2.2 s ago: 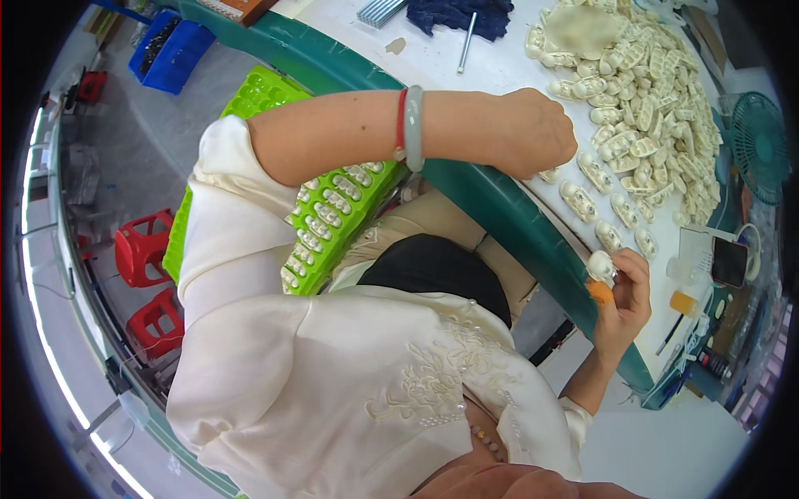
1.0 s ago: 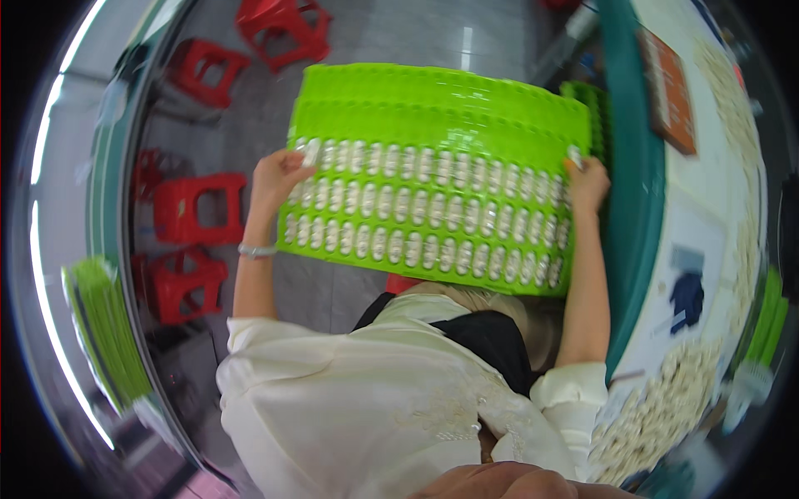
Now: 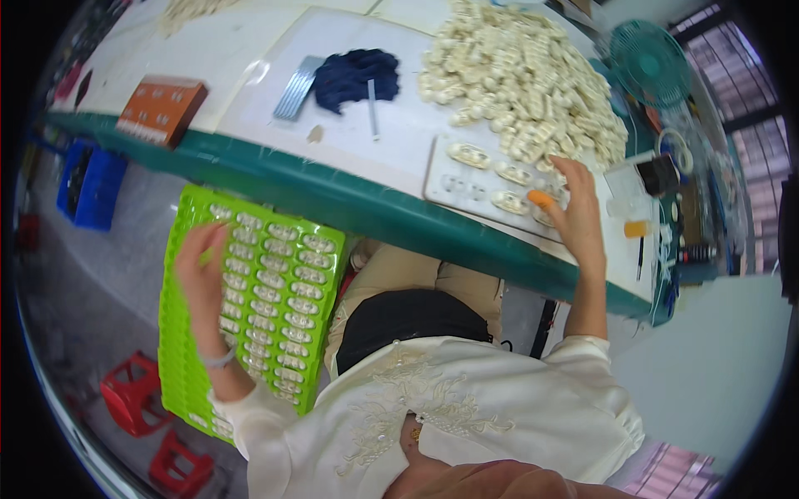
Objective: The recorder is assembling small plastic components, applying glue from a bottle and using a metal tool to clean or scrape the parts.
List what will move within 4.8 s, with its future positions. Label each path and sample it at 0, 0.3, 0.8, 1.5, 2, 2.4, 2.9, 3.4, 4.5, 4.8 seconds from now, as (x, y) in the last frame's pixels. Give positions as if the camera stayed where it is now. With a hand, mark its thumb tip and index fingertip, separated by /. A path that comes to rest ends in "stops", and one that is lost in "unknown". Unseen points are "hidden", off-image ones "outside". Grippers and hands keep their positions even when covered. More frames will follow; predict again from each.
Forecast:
cream plastic toy car chassis: (469, 155) (475, 158) (385, 118) (200, 424) (199, 421) (198, 418) stops
cream plastic toy car chassis: (547, 216) (547, 216) (591, 211) (220, 221) (212, 228) stops
cream plastic toy car chassis: (513, 172) (513, 172) (513, 172) hidden hidden (520, 177) (441, 152) (216, 419) hidden hidden
cream plastic toy car chassis: (578, 202) (578, 202) hidden hidden hidden (571, 202) (581, 140) (216, 233) (210, 241) (210, 241)
cream plastic toy car chassis: (551, 188) (551, 188) (551, 188) (551, 188) (551, 188) (551, 188) (551, 188) (551, 188) (551, 188) (600, 185)
left hand: (220, 249)/(213, 238) (458, 162)/(461, 135) (367, 153)/(355, 128) (212, 427)/(215, 433) (180, 357)/(163, 359) (510, 185)/(508, 162) (425, 179)/(410, 168) (223, 423)/(219, 421) (411, 204)/(412, 168) (496, 208)/(495, 188)
right hand: (537, 199)/(551, 165) (581, 242)/(589, 210) (566, 229)/(578, 203) (225, 224)/(230, 204) (520, 173)/(523, 157) (582, 218)/(578, 198) (548, 155)/(556, 119) (225, 236)/(227, 220) (584, 204)/(595, 178) (584, 189)/(587, 169)

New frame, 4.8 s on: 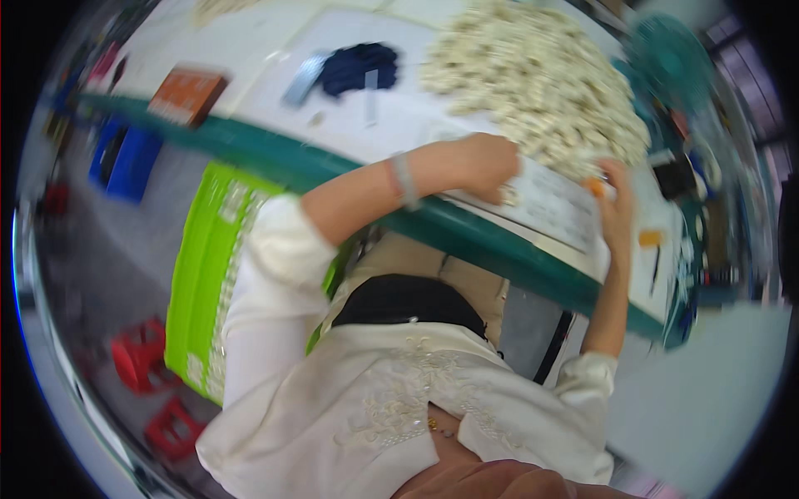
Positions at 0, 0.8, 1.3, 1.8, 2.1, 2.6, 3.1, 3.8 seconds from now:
cream plastic toy car chassis: (507, 195) (227, 361) (198, 352) stops
cream plastic toy car chassis: (604, 182) (227, 223) (226, 225) (226, 225) (226, 225) (229, 223) (232, 223) (237, 222)
left hand: (494, 200)/(494, 180) (238, 364)/(236, 359) (208, 352)/(203, 359) (209, 351)/(205, 358) (204, 317)/(200, 320) (231, 232)/(230, 216) (231, 232)/(226, 223) (235, 232)/(238, 233)
right hand: (592, 188)/(596, 166) (239, 227)/(243, 209) (276, 218)/(278, 208) (255, 231)/(243, 210) (250, 236)/(244, 213) (247, 226)/(240, 205) (243, 237)/(234, 216) (247, 240)/(242, 221)

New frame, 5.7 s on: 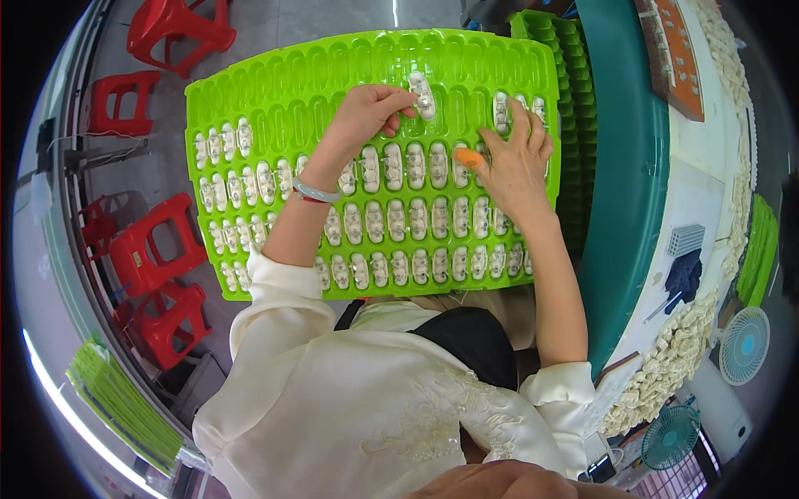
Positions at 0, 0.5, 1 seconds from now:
cream plastic toy car chassis: (422, 95) (481, 110) (474, 105)
left hand: (412, 98)/(411, 110) (472, 115)/(464, 126) (464, 104)/(454, 119)
right hand: (464, 156)/(487, 136) (488, 177)/(506, 153) (488, 180)/(504, 153)

